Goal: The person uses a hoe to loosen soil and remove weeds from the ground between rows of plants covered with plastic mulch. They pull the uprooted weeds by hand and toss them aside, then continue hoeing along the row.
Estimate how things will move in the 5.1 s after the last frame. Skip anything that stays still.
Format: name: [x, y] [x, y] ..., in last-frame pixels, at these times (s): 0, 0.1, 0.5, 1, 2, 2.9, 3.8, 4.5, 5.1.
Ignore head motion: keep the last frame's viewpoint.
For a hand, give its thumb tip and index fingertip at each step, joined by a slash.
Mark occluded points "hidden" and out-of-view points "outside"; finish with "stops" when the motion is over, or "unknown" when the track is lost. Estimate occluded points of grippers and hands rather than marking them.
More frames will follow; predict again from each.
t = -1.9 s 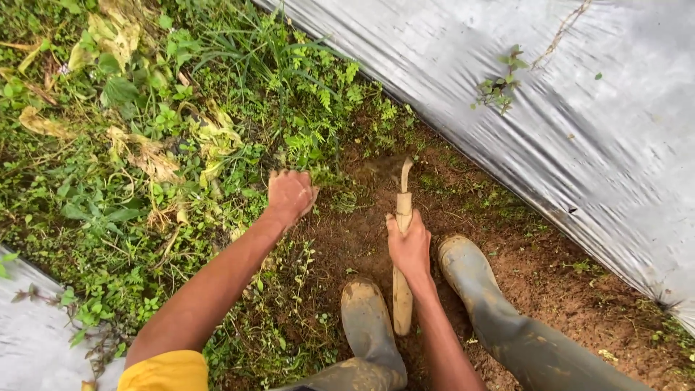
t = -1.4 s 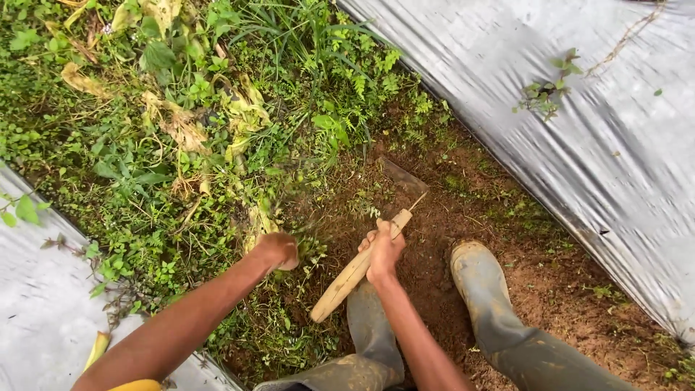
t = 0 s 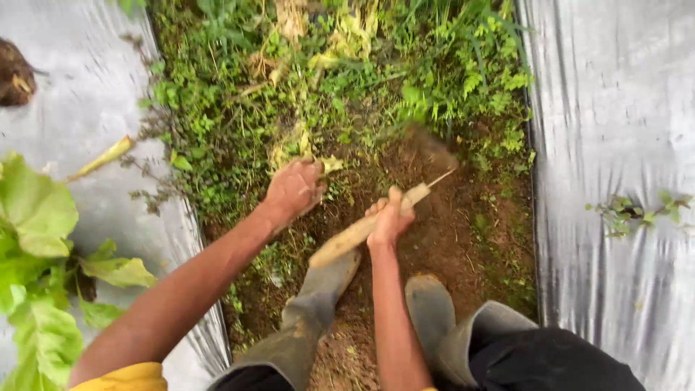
small hand hoe with wooden handle: [391, 209] [407, 202] [386, 228] [321, 278] [358, 236] [379, 244] [349, 259] [362, 247] [333, 276]
left hand: [321, 184]/[319, 171] [320, 196]/[318, 181] [324, 216]/[318, 204] [321, 219]/[314, 212] [300, 225]/[299, 205] [321, 251]/[331, 230] [292, 234]/[293, 217] [291, 233]/[287, 226] [287, 240]/[290, 234]
right hand: [394, 187]/[385, 197] [408, 182]/[401, 188] [390, 206]/[386, 214] [317, 262]/[319, 267] [356, 218]/[358, 223] [368, 236]/[367, 242] [344, 264]/[346, 265] [350, 252]/[353, 254] [330, 261]/[333, 268]

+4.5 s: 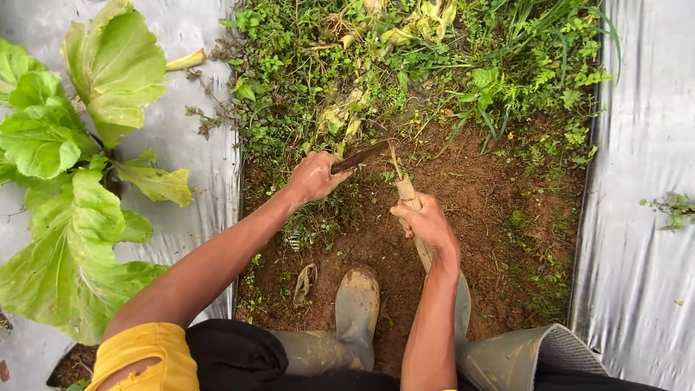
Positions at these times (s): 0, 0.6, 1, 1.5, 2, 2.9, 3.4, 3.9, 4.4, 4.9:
small hand hoe with wooden handle: [410, 204] [367, 234] [378, 220] [400, 197] [441, 193] [393, 205] [382, 209] [353, 218] [392, 205] [398, 204]
left hand: [343, 175]/[337, 170] [331, 186]/[334, 182] [337, 205]/[350, 195] [376, 171]/[394, 156] [385, 139]/[413, 119] [381, 167]/[378, 175] [348, 182]/[343, 181] [351, 182]/[345, 180] [372, 162]/[365, 147] [360, 164]/[349, 154]
right hand: [396, 208]/[398, 210] [366, 219]/[368, 227] [375, 200]/[375, 205] [405, 177]/[400, 188] [442, 178]/[437, 188] [400, 185]/[394, 193] [387, 189]/[382, 196] [348, 207]/[343, 211] [379, 205]/[380, 210] [390, 204]/[392, 208]

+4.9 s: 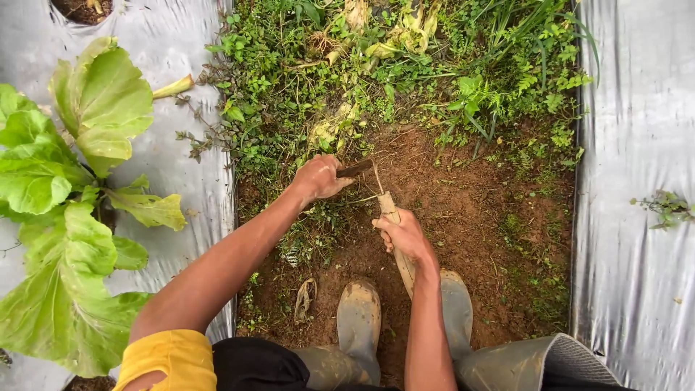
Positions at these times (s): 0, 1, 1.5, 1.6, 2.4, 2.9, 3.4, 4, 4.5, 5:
small hand hoe with wooden handle: [391, 217] [377, 212] [365, 178] [373, 166] [381, 100] [372, 150] [358, 208] [390, 182] [384, 174] [370, 207]
left hand: [351, 179]/[340, 170] [319, 185]/[314, 188] [321, 125]/[323, 127] [306, 109]/[312, 111] [253, 124]/[240, 115] [326, 184]/[317, 173] [328, 151]/[325, 143] [330, 188]/[332, 161] [334, 183]/[332, 180] [332, 155]/[324, 143]
right hand: [383, 217]/[385, 221] [371, 193]/[368, 204] [370, 149]/[365, 166] [375, 139]/[370, 160] [376, 78]/[375, 97] [358, 128]/[359, 141] [357, 184]/[356, 199] [394, 157]/[386, 172] [383, 151]/[379, 163] [357, 194]/[362, 208]

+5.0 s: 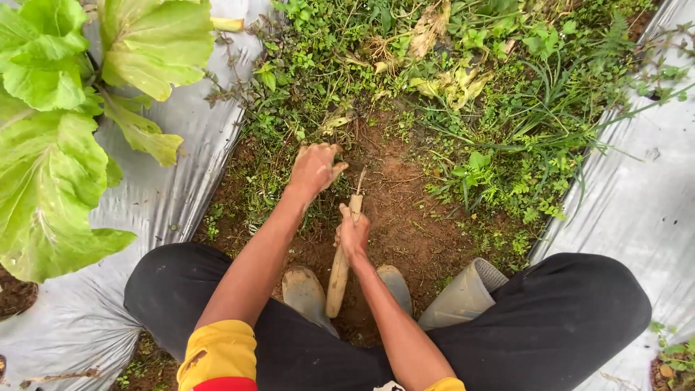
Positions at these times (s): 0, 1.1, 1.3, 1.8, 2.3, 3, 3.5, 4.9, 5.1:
small hand hoe with wooden handle: [350, 225] [380, 193] [371, 184] [375, 176] [381, 173] [356, 185] [361, 177] [395, 173] [380, 179]
left hand: [341, 167]/[338, 151] [300, 172]/[298, 169] [302, 173]/[307, 168] [314, 160]/[305, 117] [310, 152]/[308, 148] [337, 166]/[332, 136] [327, 177]/[322, 161] [367, 172]/[355, 162] [368, 162]/[361, 155]
right hand: [344, 209]/[343, 222] [375, 172]/[368, 181] [370, 163]/[366, 175] [356, 154]/[361, 170] [365, 171]/[363, 176] [348, 163]/[347, 176] [354, 151]/[352, 167] [391, 153]/[387, 162] [376, 161]/[372, 168]

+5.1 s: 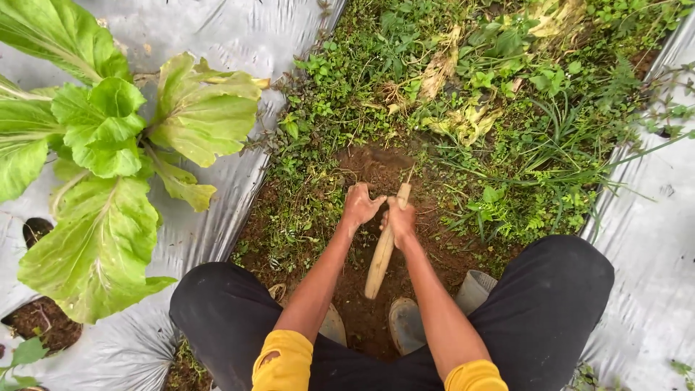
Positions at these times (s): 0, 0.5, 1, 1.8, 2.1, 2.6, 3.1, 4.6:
small hand hoe with wooden handle: [395, 215] [384, 246] [380, 257] [379, 242] [367, 212] [362, 208] [360, 219] [365, 214]
clump of uprooted weeds: hidden hidden hidden [305, 216] [305, 216] [296, 221] [294, 237] [296, 238]
left hand: [383, 199]/[376, 192] [370, 205]/[366, 206] [354, 231]/[354, 225] [329, 243]/[314, 257] [311, 214]/[304, 214] [323, 203]/[304, 201] [332, 211]/[310, 215] [335, 220]/[319, 220]
right hand: [391, 198]/[387, 205] [378, 232]/[378, 239] [375, 239]/[373, 244] [378, 219]/[377, 223] [358, 201]/[355, 211] [349, 197]/[347, 203] [339, 221]/[349, 216] [349, 208]/[352, 210]

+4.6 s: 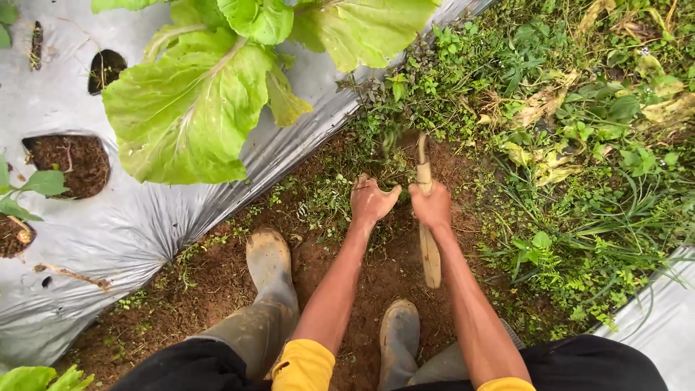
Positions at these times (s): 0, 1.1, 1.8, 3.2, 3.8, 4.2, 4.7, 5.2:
small hand hoe with wooden handle: [426, 201] [400, 257] [391, 250] [400, 281] [340, 227] [285, 241] [256, 246] [216, 256]
clump of uprooted weeds: [350, 193] [385, 195] [389, 194] [395, 182] [263, 159] [191, 210] [166, 244] [141, 238]
left hand: [402, 192]/[376, 187] [389, 205]/[357, 209] [375, 190]/[352, 189] [372, 179]/[358, 199] [240, 163]/[253, 187] [150, 221]/[183, 246] [117, 265]/[155, 275] [96, 260]/[128, 271]
right hand: [413, 188]/[414, 192] [415, 236]/[407, 245] [407, 233]/[396, 237] [422, 249]/[416, 244] [330, 175]/[332, 178] [250, 199]/[258, 214] [218, 226]/[232, 236] [193, 231]/[196, 243]

